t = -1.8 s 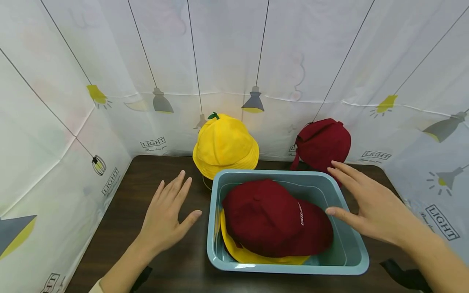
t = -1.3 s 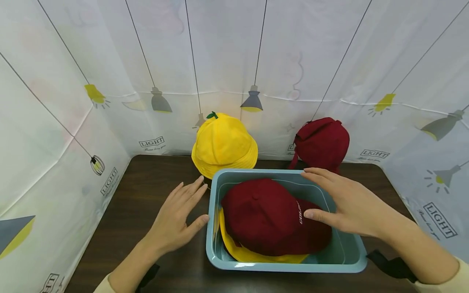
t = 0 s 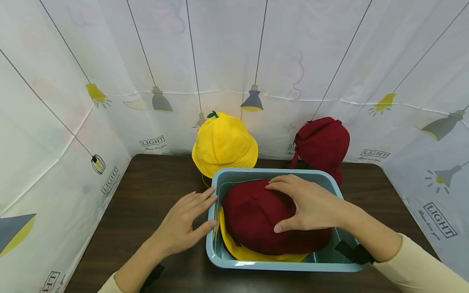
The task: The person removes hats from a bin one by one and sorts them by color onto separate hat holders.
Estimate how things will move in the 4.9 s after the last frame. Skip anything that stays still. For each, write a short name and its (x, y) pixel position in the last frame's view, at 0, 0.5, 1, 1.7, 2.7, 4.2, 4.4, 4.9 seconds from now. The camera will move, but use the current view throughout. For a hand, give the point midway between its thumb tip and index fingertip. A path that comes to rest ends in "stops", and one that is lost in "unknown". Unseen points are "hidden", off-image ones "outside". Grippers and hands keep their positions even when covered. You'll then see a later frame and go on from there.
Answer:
dark red baseball cap: (273, 218) (272, 219) (272, 221) (273, 221) (274, 220) (280, 200) (284, 192) (293, 169)
right hand: (275, 207) (275, 209) (274, 209) (274, 208) (282, 202) (300, 177) (305, 170) (323, 146)

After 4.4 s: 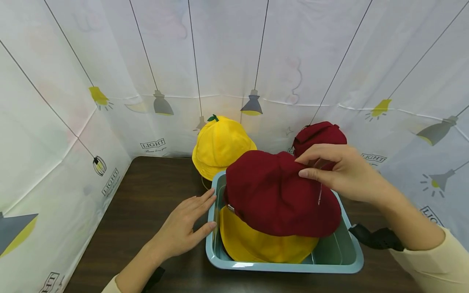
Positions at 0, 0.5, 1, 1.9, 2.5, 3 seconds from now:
dark red baseball cap: (282, 194) (292, 171) (306, 149) (332, 127) (335, 129) (332, 138)
right hand: (303, 172) (320, 149) (338, 125) (363, 101) (362, 106) (357, 116)

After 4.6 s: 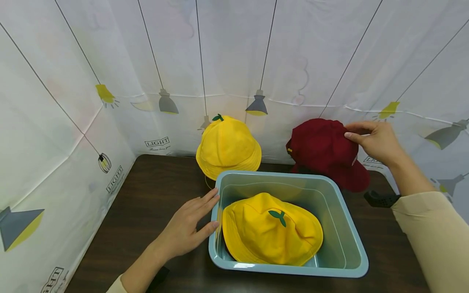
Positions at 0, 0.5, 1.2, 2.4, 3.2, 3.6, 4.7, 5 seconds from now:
right hand: (348, 131) (352, 131) (354, 128) (321, 152) (291, 184) (286, 204) (283, 218) (283, 219)

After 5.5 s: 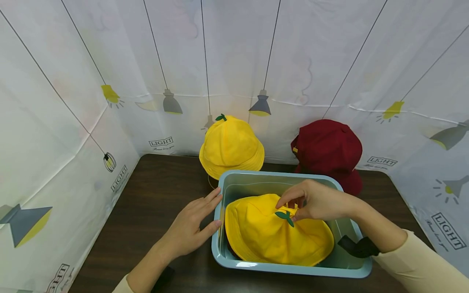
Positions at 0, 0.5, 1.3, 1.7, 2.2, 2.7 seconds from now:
yellow bucket hat with green sprout: (278, 230) (281, 227) (290, 219) (290, 207) (287, 190) (285, 171)
right hand: (288, 214) (293, 208) (303, 192) (307, 177) (305, 158) (299, 135)

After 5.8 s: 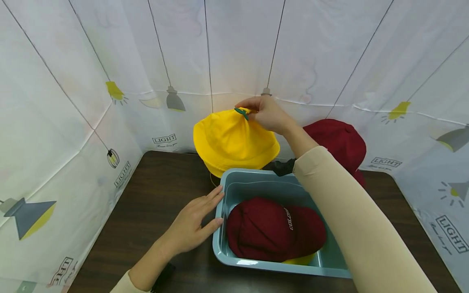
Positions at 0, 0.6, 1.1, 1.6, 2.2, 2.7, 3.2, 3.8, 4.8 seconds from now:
right hand: (249, 114) (251, 114) (247, 115) (252, 115) (265, 122) (276, 146) (277, 172) (265, 196) (263, 215)

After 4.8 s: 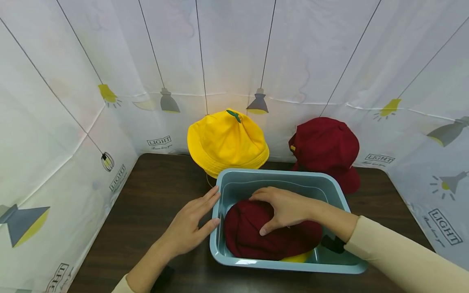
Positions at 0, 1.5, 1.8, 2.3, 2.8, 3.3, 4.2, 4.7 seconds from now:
dark red baseball cap: (270, 230) (271, 231) (270, 229) (270, 227) (271, 224) (272, 217) (276, 206) (281, 188)
right hand: (259, 214) (265, 212) (267, 210) (270, 208) (274, 206) (280, 195) (293, 182) (308, 164)

